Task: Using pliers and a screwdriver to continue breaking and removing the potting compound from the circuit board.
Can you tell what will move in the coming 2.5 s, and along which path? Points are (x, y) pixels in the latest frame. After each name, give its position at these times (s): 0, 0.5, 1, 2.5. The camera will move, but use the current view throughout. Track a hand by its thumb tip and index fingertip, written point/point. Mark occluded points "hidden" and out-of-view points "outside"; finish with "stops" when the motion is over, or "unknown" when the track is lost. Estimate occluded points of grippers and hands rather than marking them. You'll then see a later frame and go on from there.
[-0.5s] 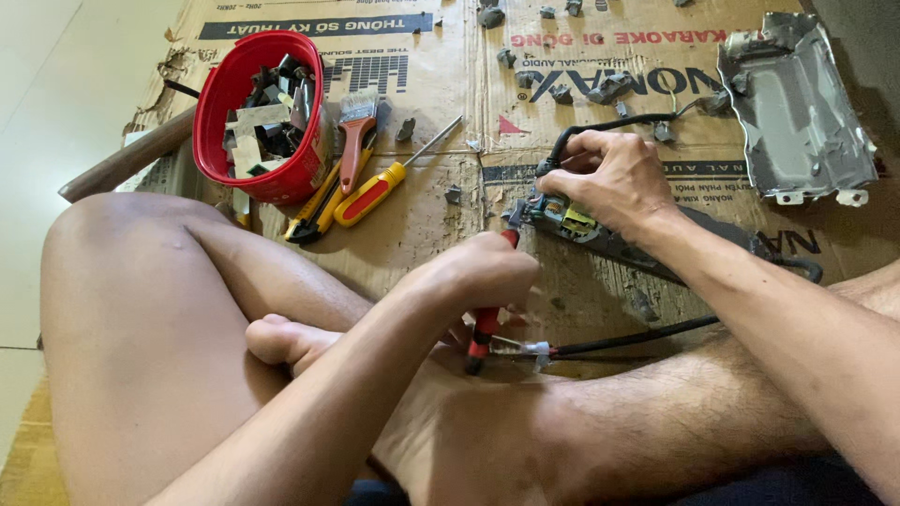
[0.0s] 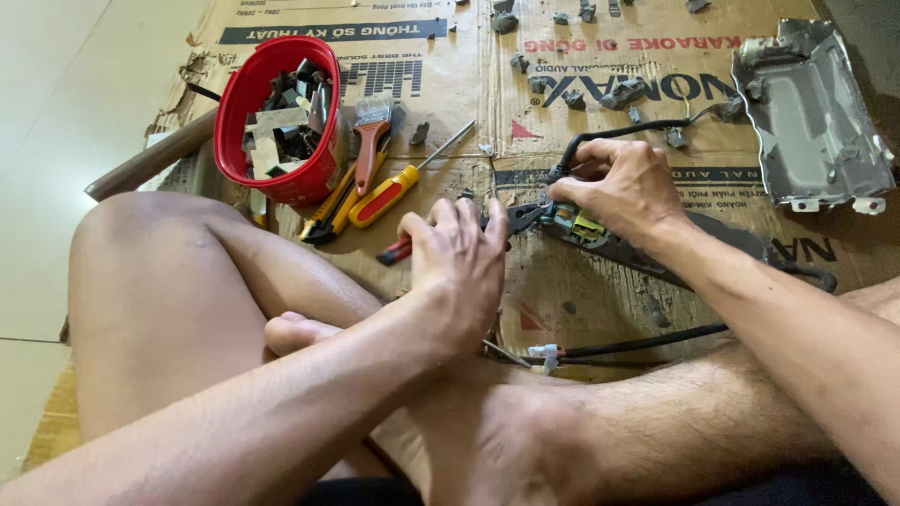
red and black pliers: (485, 231) (494, 231) (522, 223) (481, 259)
left hand: (484, 259)/(484, 205) (495, 269)/(494, 210) (490, 255)/(482, 245) (511, 248)/(509, 240)
right hand: (554, 182)/(561, 164) (548, 188)/(559, 166) (549, 189)/(562, 166) (568, 188)/(600, 142)

